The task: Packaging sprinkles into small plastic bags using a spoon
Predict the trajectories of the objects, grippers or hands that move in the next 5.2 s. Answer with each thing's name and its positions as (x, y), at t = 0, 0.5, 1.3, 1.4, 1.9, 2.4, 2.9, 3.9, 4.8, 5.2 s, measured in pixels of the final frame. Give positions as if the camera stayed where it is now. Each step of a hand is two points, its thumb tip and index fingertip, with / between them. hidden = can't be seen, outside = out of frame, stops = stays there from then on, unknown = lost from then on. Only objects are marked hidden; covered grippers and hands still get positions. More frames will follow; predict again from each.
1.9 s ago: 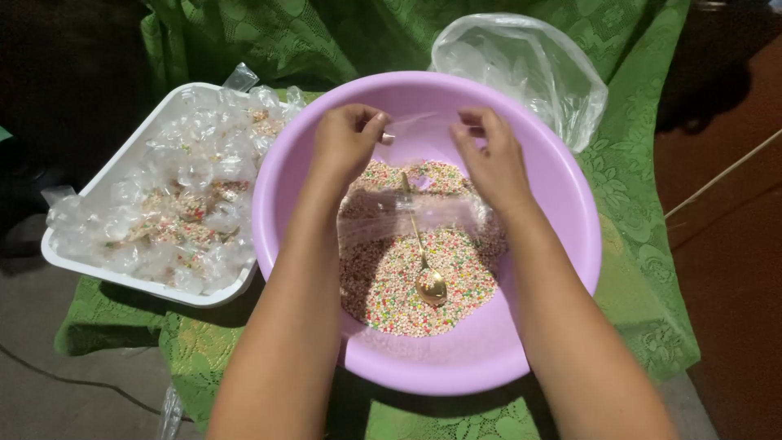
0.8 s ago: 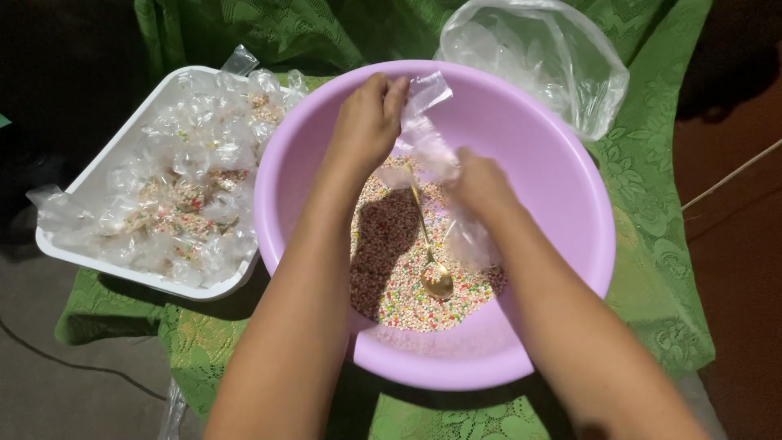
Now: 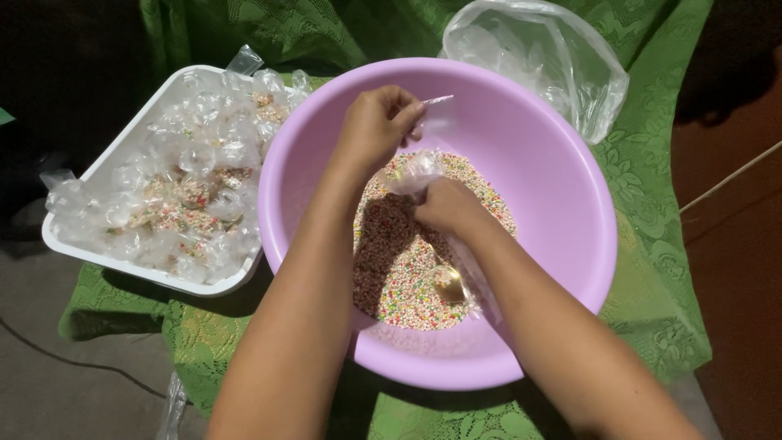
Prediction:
gold long-handled spoon: (437, 251) (423, 189) (468, 207) (467, 202) (460, 177) (509, 136) (536, 120) (542, 108) (503, 98) (482, 93)
small clear plastic bag: (422, 120) (413, 114) (406, 108) (404, 107) (403, 128) (410, 149) (408, 151) (411, 186) (418, 152) (425, 148)
bundle of empty clear plastic bags: (450, 232) (460, 234) (466, 221) stops
left hand: (423, 108)/(422, 113) (404, 111)/(411, 104) (400, 86)/(407, 100) (403, 85)/(403, 114) (412, 101)/(410, 128) (426, 122)/(422, 130) (418, 108)/(407, 138) (421, 174)/(437, 158) (430, 129)/(437, 96) (444, 112)/(450, 112)
right hand: (398, 216)/(414, 215) (419, 217)/(427, 200) (469, 134)/(468, 156) (473, 129)/(468, 158) (505, 115)/(486, 137) (594, 99)/(559, 110) (623, 93)/(592, 102) (621, 68)/(585, 78) (435, 121)/(447, 112) (445, 102)/(457, 89)

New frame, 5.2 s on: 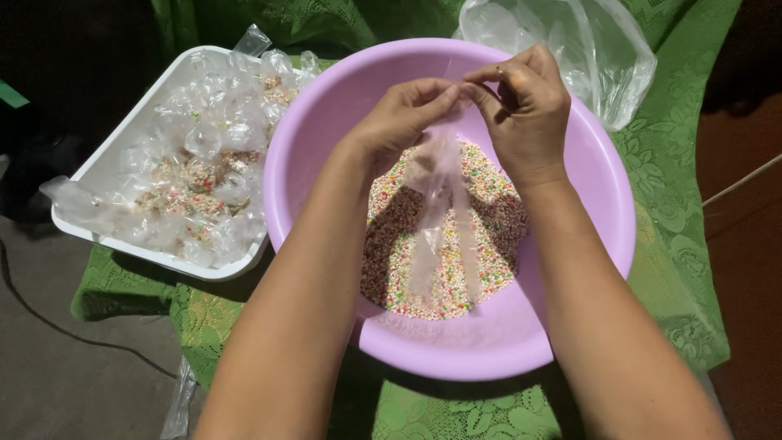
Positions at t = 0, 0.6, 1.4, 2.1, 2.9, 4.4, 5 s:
gold long-handled spoon: (501, 73) (508, 117) (495, 105) (532, 86) (552, 68) (525, 158) (481, 216)
small clear plastic bag: (437, 134) (407, 134) (400, 136) (402, 120) (415, 132) (452, 112) (438, 88)
left hand: (458, 97)/(464, 97) (430, 63)/(423, 91) (404, 64)/(403, 123) (393, 73)/(390, 131) (405, 79)/(404, 125) (451, 130)/(419, 130) (396, 82)/(396, 88)
right hand: (459, 85)/(473, 71) (566, 64)/(536, 83) (536, 102)/(525, 103) (586, 71)/(579, 67) (616, 30)/(586, 41) (519, 81)/(509, 86) (504, 101)/(507, 83)

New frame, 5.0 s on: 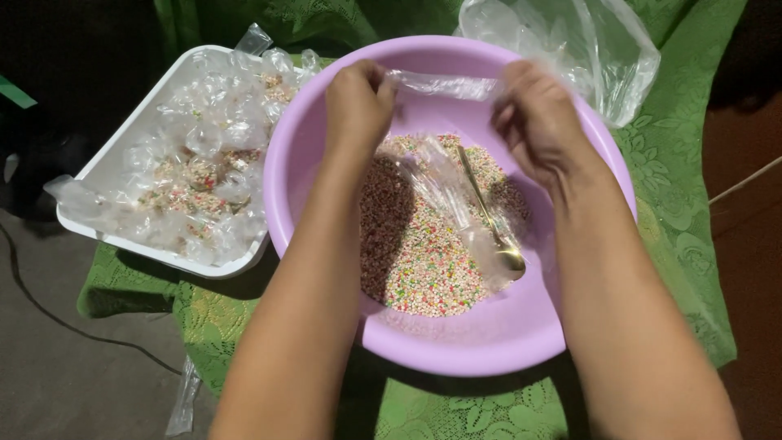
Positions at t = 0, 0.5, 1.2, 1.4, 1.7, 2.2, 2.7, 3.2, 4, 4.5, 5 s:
gold long-handled spoon: (486, 214) (486, 214) (486, 214) (486, 214) (486, 214) (486, 214) (486, 214) (416, 170) (485, 101) (429, 169) (551, 82)
small clear plastic bag: (437, 86) (433, 99) (447, 107) (367, 36) (213, 191) hidden hidden hidden hidden hidden hidden
small clear plastic bag: hidden hidden hidden hidden hidden (447, 150) (455, 106) (427, 90) (396, 106) (391, 121) (392, 150)
left hand: (395, 80)/(396, 85) (436, 92)/(436, 79) (455, 101)/(437, 122) (356, 9)/(348, 21) (213, 161)/(170, 131) (463, 145)/(430, 139) (456, 69)/(456, 75) (439, 30)/(437, 52) (416, 26)/(424, 54) (398, 27)/(400, 88) (419, 76)/(412, 127)
right hand: (503, 98)/(507, 80) (457, 84)/(474, 67) (457, 103)/(460, 116) (437, 180)/(448, 163) (460, 169)/(451, 163) (447, 138)/(452, 126) (442, 125)/(458, 121) (410, 176)/(436, 185) (509, 81)/(497, 94) (425, 165)/(417, 179) (585, 62)/(565, 72)

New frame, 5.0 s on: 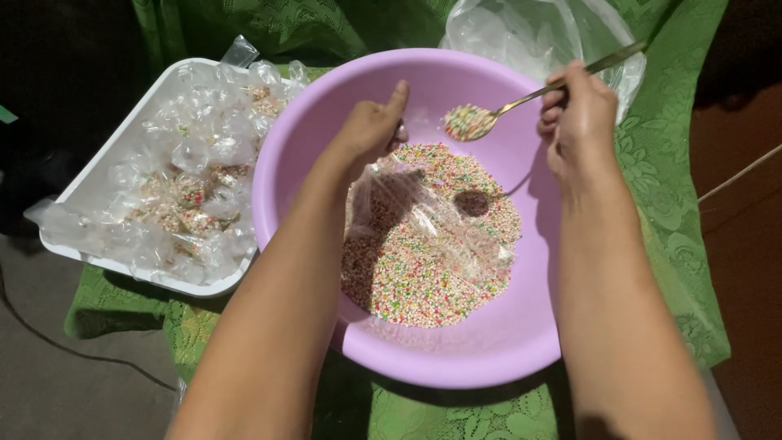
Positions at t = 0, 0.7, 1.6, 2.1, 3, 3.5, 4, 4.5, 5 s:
gold long-handled spoon: (535, 94) (521, 70) (492, 111) (465, 98) (476, 147) (489, 126) (460, 113) (486, 116) (446, 138)
small clear plastic bag: (381, 159) (399, 160) (405, 110) (413, 126) (439, 97) (441, 132) (424, 125) (437, 109) (174, 89)
left hand: (406, 86)/(401, 136) (417, 88)/(430, 143) (405, 26)/(414, 19) (441, 50)/(444, 49) (434, 74)/(441, 63) (447, 131)/(439, 138) (435, 96)/(435, 99) (449, 102)/(445, 114) (197, 79)/(175, 65)
right hand: (570, 68)/(551, 78) (564, 31)/(542, 45) (507, 72)/(490, 100) (424, 93)/(427, 79) (447, 124)/(440, 119) (454, 113)/(455, 105) (422, 119)/(426, 113) (448, 104)/(456, 108) (429, 153)/(436, 163)

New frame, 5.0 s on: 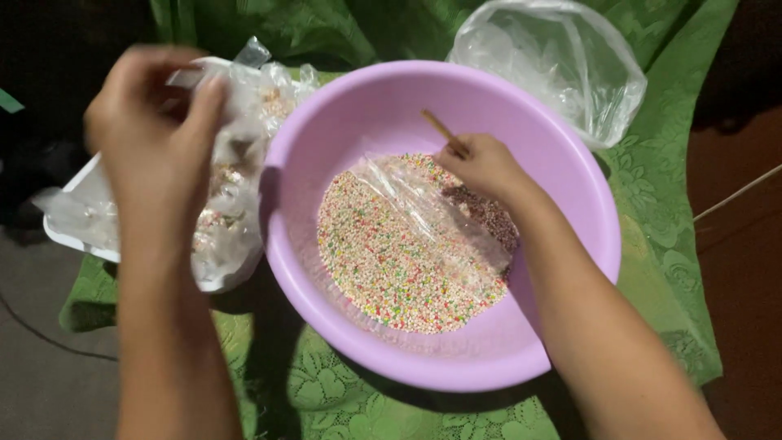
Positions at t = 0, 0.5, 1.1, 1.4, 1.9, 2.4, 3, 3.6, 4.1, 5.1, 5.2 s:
gold long-handled spoon: (458, 145) (481, 208) (460, 170) (486, 164) (485, 164) (512, 167) (523, 160) (522, 154) (509, 151) (545, 124) (552, 120)
small clear plastic bag: hidden hidden (435, 196) (439, 189) (447, 190) (447, 177) (439, 175) (414, 147) (407, 170) (409, 187) (408, 184)
left hand: (218, 77)/(198, 63) (344, 118)/(318, 87) (424, 196)/(425, 157) (427, 200)/(425, 187) (451, 208)/(451, 177) (445, 158)/(444, 165) (449, 156)/(450, 153) (424, 121)/(431, 129) (422, 112)/(428, 146) (425, 146)/(432, 145) (422, 148)/(431, 146)
right hand: (436, 161)/(442, 170) (441, 233)/(437, 215) (455, 191)/(455, 184) (462, 175)/(463, 173) (450, 173)/(454, 166) (471, 166)/(473, 150) (499, 126)/(490, 137) (534, 135)/(515, 146) (547, 142)/(522, 143) (588, 109)/(547, 117) (603, 107)/(557, 114)

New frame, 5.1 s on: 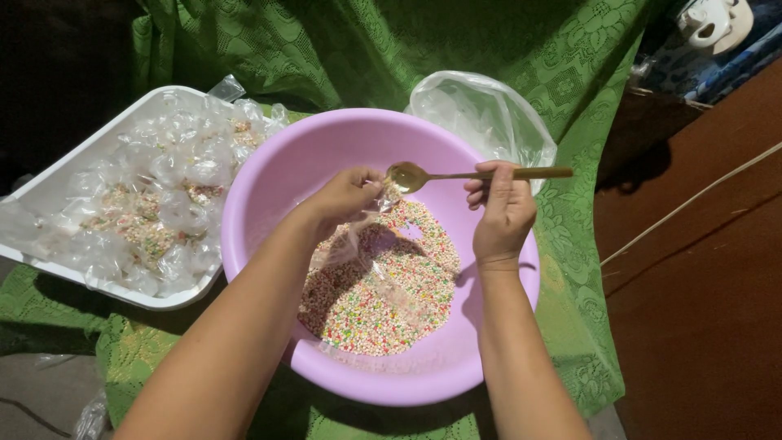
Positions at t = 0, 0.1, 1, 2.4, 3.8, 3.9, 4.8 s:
gold long-handled spoon: (478, 175) (483, 172) (467, 175) (445, 217) (497, 174) (470, 194) hidden
small clear plastic bag: (364, 220) (364, 217) (355, 221) (363, 206) (373, 219) (373, 219) (392, 220)
left hand: (380, 185)/(387, 184) (378, 186)/(386, 185) (361, 184)/(373, 180) (369, 169)/(382, 158) (380, 189)/(401, 175) (388, 185)/(405, 170) (429, 196)/(436, 189)
right hand: (508, 165)/(479, 169) (519, 165)/(487, 168) (500, 182)/(483, 174) (460, 198)/(445, 210) (525, 166)/(500, 170) (484, 166)/(462, 179) (440, 165)/(446, 160)

